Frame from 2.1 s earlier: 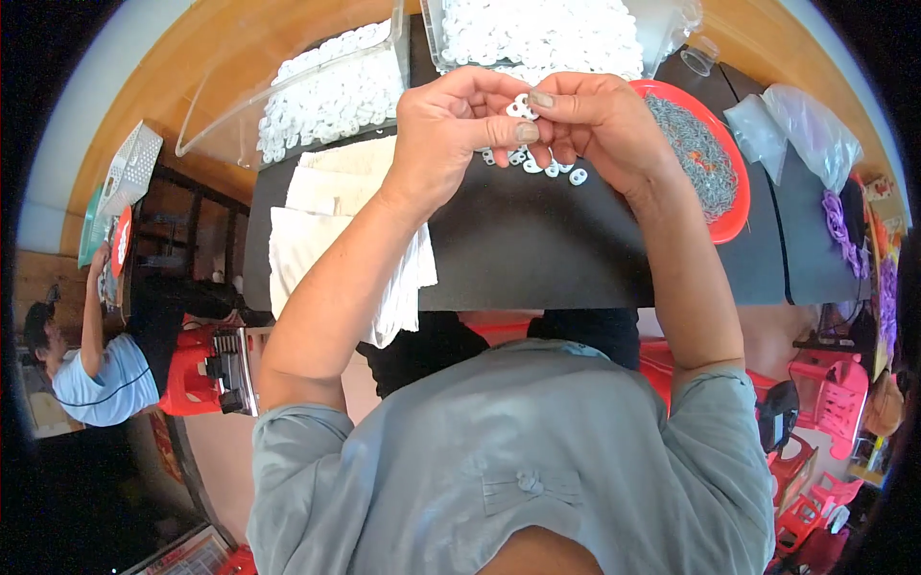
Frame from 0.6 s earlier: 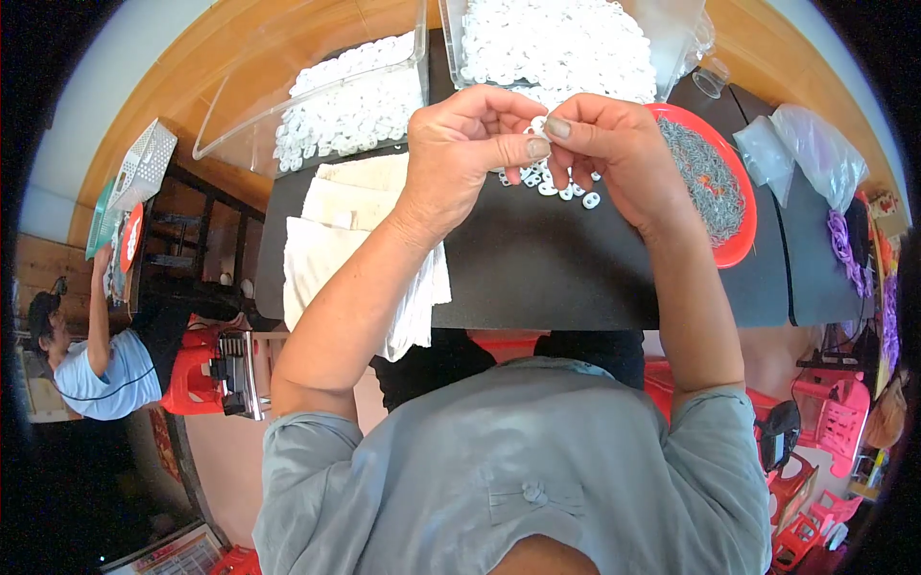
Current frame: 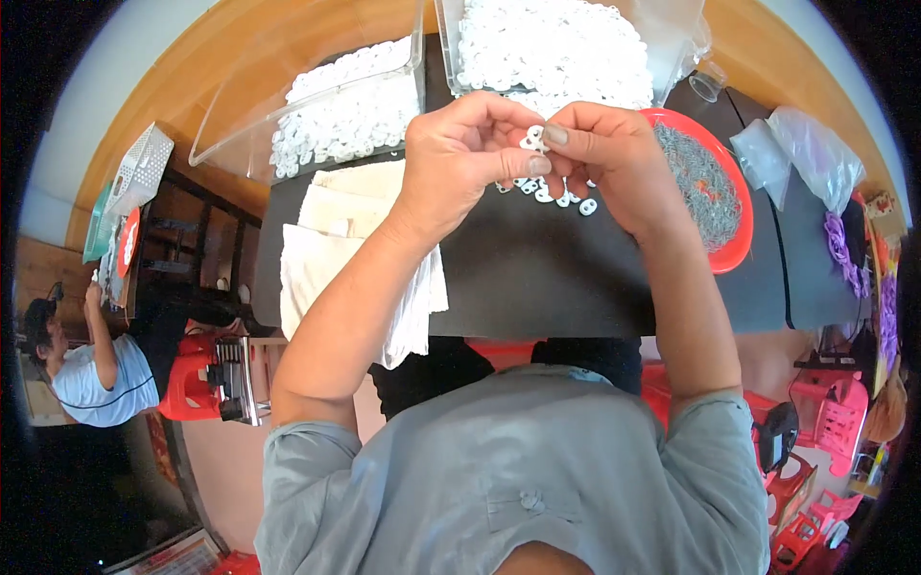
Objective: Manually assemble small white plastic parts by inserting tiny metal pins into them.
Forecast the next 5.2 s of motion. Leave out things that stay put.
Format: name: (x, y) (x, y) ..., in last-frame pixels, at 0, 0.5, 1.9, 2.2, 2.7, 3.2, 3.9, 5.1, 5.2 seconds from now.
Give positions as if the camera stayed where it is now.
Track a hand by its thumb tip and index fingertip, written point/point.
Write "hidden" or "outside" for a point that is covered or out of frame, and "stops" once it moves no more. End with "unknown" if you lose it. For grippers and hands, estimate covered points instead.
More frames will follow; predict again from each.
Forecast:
white plastic two-hole assembly: (534, 139) (534, 144) (530, 140) (457, 77) hidden hidden hidden hidden hidden
left hand: (544, 159)/(537, 125) (551, 166)/(539, 135) (545, 156)/(528, 133) (469, 90)/(439, 73) (491, 102)/(482, 90) (470, 174)/(456, 163) (491, 184)/(482, 181) (611, 207)/(608, 196) (645, 204)/(643, 196)
right hand: (550, 129)/(548, 151) (550, 128)/(550, 155) (550, 127)/(546, 152) (568, 108)/(558, 124) (616, 90)/(603, 100) (679, 187)/(681, 173) (690, 184)/(689, 178) (694, 195)/(686, 176) (692, 198)/(683, 178)

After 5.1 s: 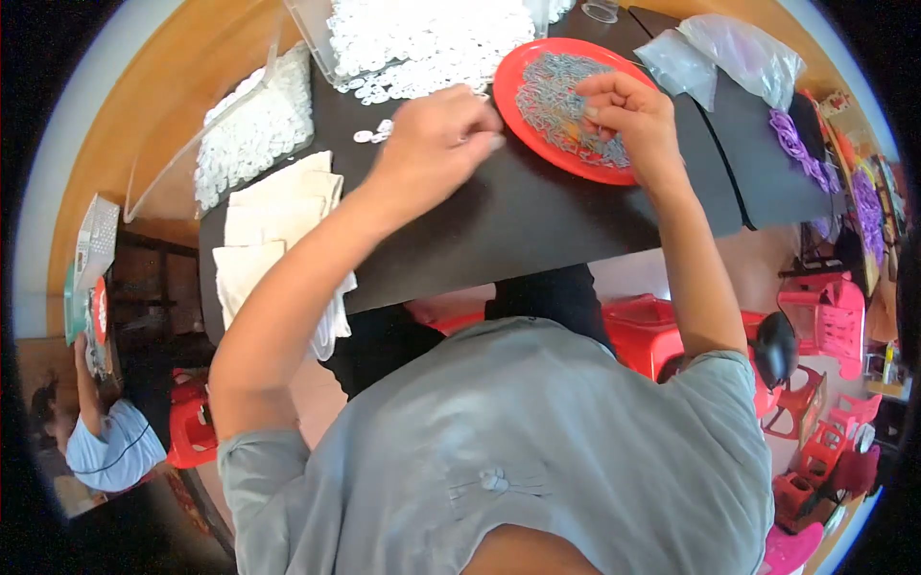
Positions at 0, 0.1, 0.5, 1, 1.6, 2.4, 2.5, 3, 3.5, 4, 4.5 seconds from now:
left hand: (491, 143)/(485, 134) (529, 130)/(526, 123) (556, 119)/(552, 115) (558, 108)/(552, 107) (563, 93)/(560, 100) (570, 105)/(561, 112) (570, 103)/(564, 115) (564, 99)/(560, 111) (567, 107)/(564, 114) (589, 118)/(574, 118) (472, 105)/(468, 109)
right hand: (591, 109)/(577, 93) (587, 112)/(573, 95) (582, 116)/(571, 97) (584, 102)/(578, 95) (589, 104)/(582, 105) (587, 103)/(586, 107) (588, 102)/(588, 104) (593, 101)/(591, 94) (593, 104)/(592, 99) (612, 106)/(605, 109) (479, 90)/(489, 99)

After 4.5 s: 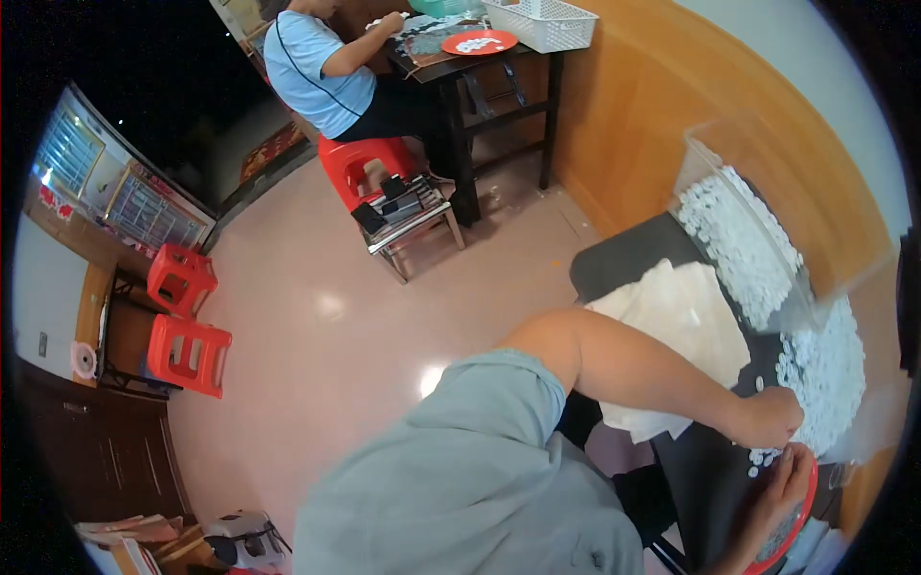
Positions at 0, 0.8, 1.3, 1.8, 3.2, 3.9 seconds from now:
left hand: (780, 442)/(776, 438) (781, 440)/(780, 431) (771, 450)/(769, 438) (769, 447)/(763, 437) (777, 417)/(772, 420) (775, 417)/(766, 424)
right hand: (791, 450)/(785, 456) (794, 445)/(788, 442) (789, 444)/(783, 443) (785, 445)/(778, 445) (779, 432)/(781, 427) (777, 431)/(782, 426)

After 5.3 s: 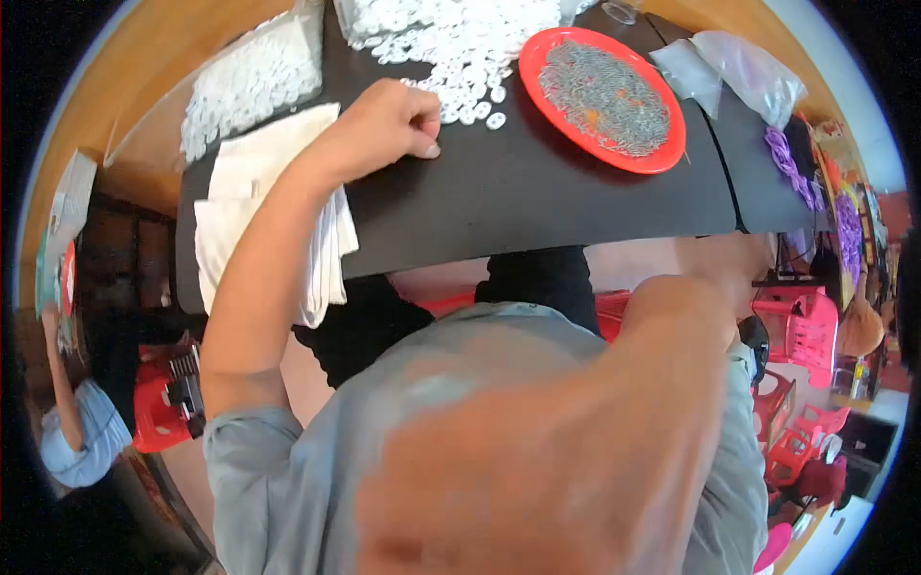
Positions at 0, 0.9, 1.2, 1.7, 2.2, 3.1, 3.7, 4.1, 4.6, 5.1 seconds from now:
small white two-hole plastic insert: (437, 141) (437, 141) (437, 141) (437, 141) (437, 141) (444, 148) (442, 117) (440, 95) (438, 66) hidden
small white plastic insert: hidden (441, 103) (436, 107) (492, 83) (459, 58) hidden hidden hidden hidden hidden
tiny metal pin: hidden hidden (591, 91) (507, 79) (473, 55) (469, 42) (473, 39) (476, 37) (443, 61) (444, 60)
left hand: (437, 147)/(424, 136) (434, 114)/(421, 102) (432, 115)/(418, 105) (480, 86)/(480, 99) (449, 64)/(452, 80) (444, 156)/(433, 140) (450, 141)/(442, 134) (455, 115)/(450, 113) (436, 62)/(446, 73) (448, 72)/(448, 80)
right hand: (502, 317)/(482, 310) (601, 101)/(593, 87) (601, 94)/(599, 87) (519, 83)/(514, 80) (483, 60)/(475, 52) (482, 46)/(479, 47) (476, 44)/(474, 44) (482, 45)/(480, 43) (453, 64)/(451, 60) (454, 59)/(449, 58)

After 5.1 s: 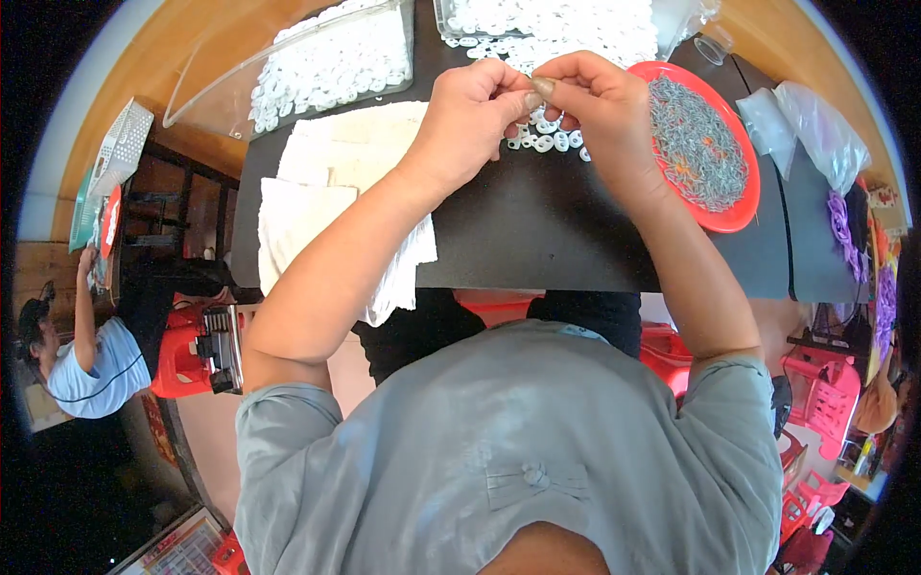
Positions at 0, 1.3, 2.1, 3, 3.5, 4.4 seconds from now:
small white two-hole plastic insert: hidden hidden (526, 79) (526, 89) (490, 55) (483, 51)
left hand: (534, 95)/(533, 102) (522, 85)/(518, 94) (521, 76)/(524, 88) (526, 86)/(521, 99) (485, 56)/(485, 66) (480, 47)/(484, 56)
right hand: (542, 82)/(536, 79) (536, 84)/(538, 86) (548, 77)/(546, 69) (539, 83)/(537, 97) (526, 87)/(526, 85) (514, 126)/(511, 121)

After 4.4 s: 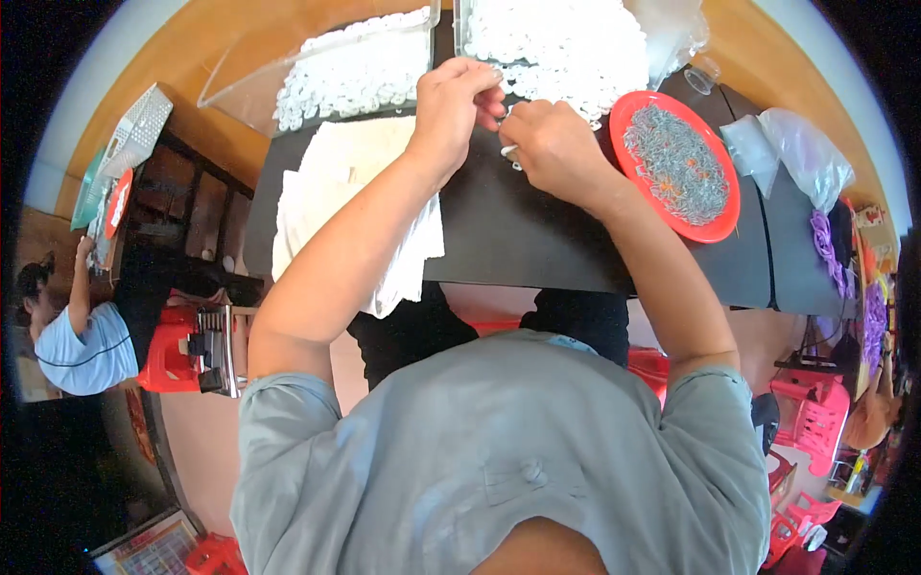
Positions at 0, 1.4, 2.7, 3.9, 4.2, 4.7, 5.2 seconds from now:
small white two-hole plastic insert: (498, 75) (540, 75) (565, 90) (557, 81) (563, 87) (565, 86) (578, 108)
white oval plastic shell: (508, 149) (580, 88) (580, 85) (580, 79) (571, 81) (570, 80) (582, 99)
left hand: (495, 71)/(497, 80) (527, 69)/(535, 79) (562, 87)/(562, 91) (549, 78)/(553, 86) (555, 83)/(558, 92) (559, 85)/(560, 86) (584, 124)/(586, 93)
right hand: (518, 144)/(516, 139) (575, 97)/(574, 90) (589, 92)/(589, 88) (592, 89)/(581, 69) (583, 92)/(574, 72) (582, 91)/(570, 83) (597, 98)/(585, 107)

